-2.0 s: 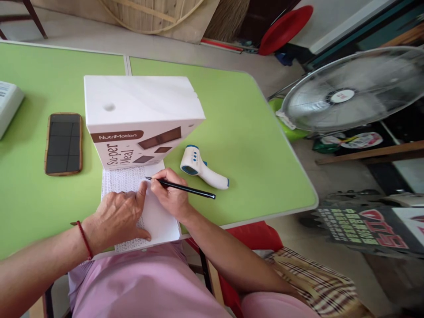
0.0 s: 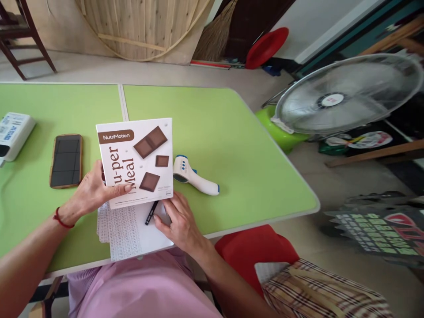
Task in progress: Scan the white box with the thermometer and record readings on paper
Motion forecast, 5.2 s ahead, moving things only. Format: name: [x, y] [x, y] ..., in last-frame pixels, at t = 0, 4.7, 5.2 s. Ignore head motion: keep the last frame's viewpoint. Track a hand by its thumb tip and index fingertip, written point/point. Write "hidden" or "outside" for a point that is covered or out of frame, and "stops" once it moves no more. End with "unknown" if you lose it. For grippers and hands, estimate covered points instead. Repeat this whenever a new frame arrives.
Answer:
white NutriMotion meal box: [136, 163] [135, 148] [135, 148]
black pen: [153, 209] [153, 206] [200, 204]
left hand: [132, 188]/[122, 166] [138, 220]/[129, 209] [145, 242]/[135, 220]
right hand: [157, 213]/[154, 194] [168, 195]/[159, 197] [171, 196]/[171, 194]

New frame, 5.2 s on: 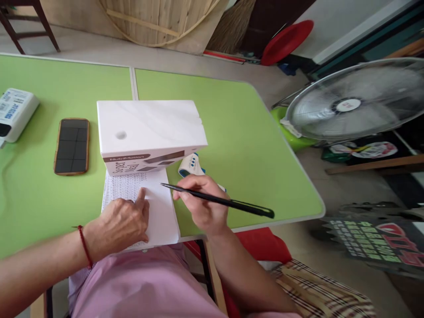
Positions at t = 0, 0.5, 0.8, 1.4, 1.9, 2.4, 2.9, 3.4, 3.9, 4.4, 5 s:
black pen: [215, 200] [178, 192] [177, 193] [176, 194] [177, 192] [178, 193] [178, 193] [182, 190] [184, 191] [180, 190] [185, 199]
left hand: [147, 234]/[139, 211] [151, 233]/[143, 208] [150, 236]/[145, 202] [148, 237]/[146, 201] [147, 234]/[146, 202] [145, 233]/[146, 202] [146, 237]/[145, 202] [145, 236]/[144, 206] stops
right hand: [181, 190]/[181, 187] [155, 184]/[157, 187] [152, 185]/[153, 189] [151, 185]/[153, 190] [152, 184]/[154, 189] [153, 183]/[155, 189] [153, 183]/[156, 190] [158, 182]/[158, 187] [157, 182]/[160, 187] [156, 182]/[157, 187] [161, 183]/[159, 188]

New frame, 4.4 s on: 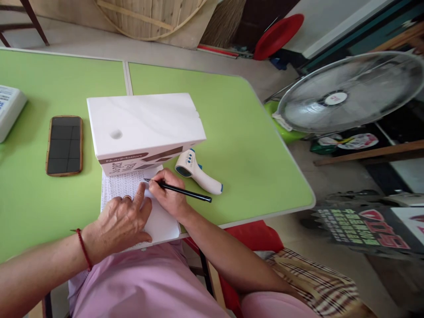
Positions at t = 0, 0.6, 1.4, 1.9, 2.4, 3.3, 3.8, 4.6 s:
white NutriMotion meal box: [144, 133] [144, 133] [144, 133] [140, 133] [128, 126] [140, 149] stops
black pen: [178, 189] [183, 198] [161, 197] stops
white and blue infrared thermometer: [197, 172] [197, 172] [197, 172] [197, 172] [197, 172] [197, 172] [194, 170] [174, 204]
left hand: [144, 236]/[142, 207] [145, 236]/[143, 205] [130, 208]/[116, 210] [124, 167]/[114, 142] [123, 158]/[111, 140] [130, 174]/[118, 144] [134, 174]/[124, 146] [135, 175]/[123, 146]
right hand: [153, 181]/[154, 185] [158, 181]/[156, 186] [178, 195]/[162, 188] [155, 229]/[149, 202] [151, 225]/[148, 195] [149, 227]/[151, 191] [179, 183]/[193, 158] [162, 217]/[151, 200]

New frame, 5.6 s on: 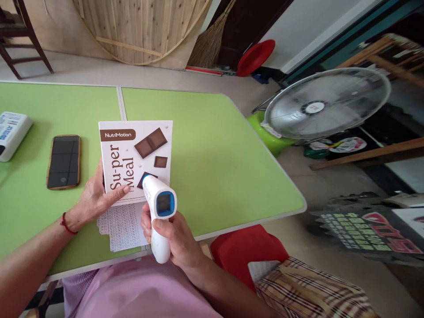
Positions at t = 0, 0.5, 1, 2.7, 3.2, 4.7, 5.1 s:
white NutriMotion meal box: [136, 162] [136, 162] [135, 162] [130, 147] [135, 147] stops
black pen: [150, 206] [150, 206] [150, 206] [152, 202] [197, 206] [167, 197] [168, 196]
white and blue infrared thermometer: [160, 211] [158, 211] [173, 208] [188, 179] stops
left hand: [131, 187]/[125, 172] [130, 187]/[119, 163] [129, 186]/[115, 163] [119, 182]/[108, 158] [144, 236]/[141, 207] [140, 238]/[137, 206] [140, 237]/[137, 207]
right hand: [150, 222]/[147, 224] [150, 222]/[146, 227] [167, 217]/[162, 213] [163, 192]/[152, 192] [173, 197]/[175, 197] [145, 190]/[146, 194] [145, 189]/[146, 193]

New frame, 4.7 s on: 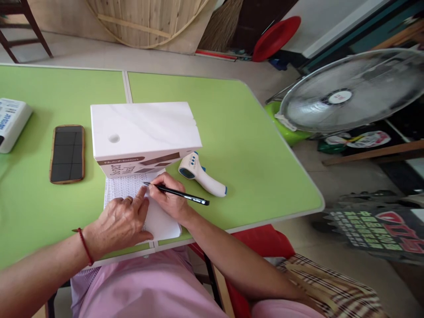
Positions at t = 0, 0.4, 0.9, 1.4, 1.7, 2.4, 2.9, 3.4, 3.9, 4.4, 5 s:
white NutriMotion meal box: [144, 138] [144, 138] [144, 138] [144, 138] [144, 138] [144, 138] [144, 138] [144, 138] [144, 138] [144, 144] [143, 150]
black pen: [176, 193] [177, 192] [177, 192] [178, 192] [179, 192] [181, 191] [180, 191] [180, 191] [170, 209] [159, 210] [159, 210]
left hand: [145, 233]/[142, 201] [145, 232]/[142, 202] [146, 232]/[142, 202] [146, 232]/[142, 203] [146, 230]/[141, 203] [146, 230]/[142, 203] [145, 230]/[142, 204] [146, 230]/[141, 203] [149, 221]/[141, 212] unknown
right hand: [151, 185]/[152, 189] [152, 184]/[153, 188] [153, 184]/[154, 189] [152, 184]/[154, 187] [153, 184]/[156, 188] [155, 183]/[157, 186] [154, 182]/[156, 186] [154, 183]/[156, 186] [175, 186]/[162, 185] [162, 205]/[155, 197] [160, 206]/[153, 195]

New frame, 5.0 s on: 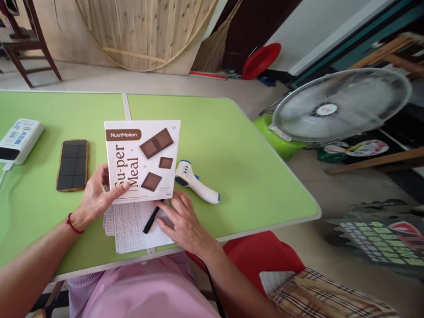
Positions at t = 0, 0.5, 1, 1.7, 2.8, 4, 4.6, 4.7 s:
white NutriMotion meal box: [142, 161] [140, 162] [141, 162] [140, 162] [139, 161] [138, 160] [134, 150] [132, 146]
white and blue infrared thermometer: [195, 183] [197, 173] [203, 170] [162, 212] [158, 210] [191, 177] [191, 183] [191, 183]
left hand: [131, 182]/[119, 170] [130, 184]/[118, 170] [132, 184]/[118, 169] [132, 185]/[119, 172] [131, 184]/[117, 172] [130, 184]/[118, 170] [126, 182]/[112, 159] [124, 178]/[110, 156]
right hand: [159, 214]/[152, 203] [192, 188]/[193, 172] [197, 181]/[205, 166] [151, 220]/[146, 220] [141, 220]/[144, 217] [182, 190]/[186, 175] [169, 198]/[159, 194] [166, 200]/[154, 197]

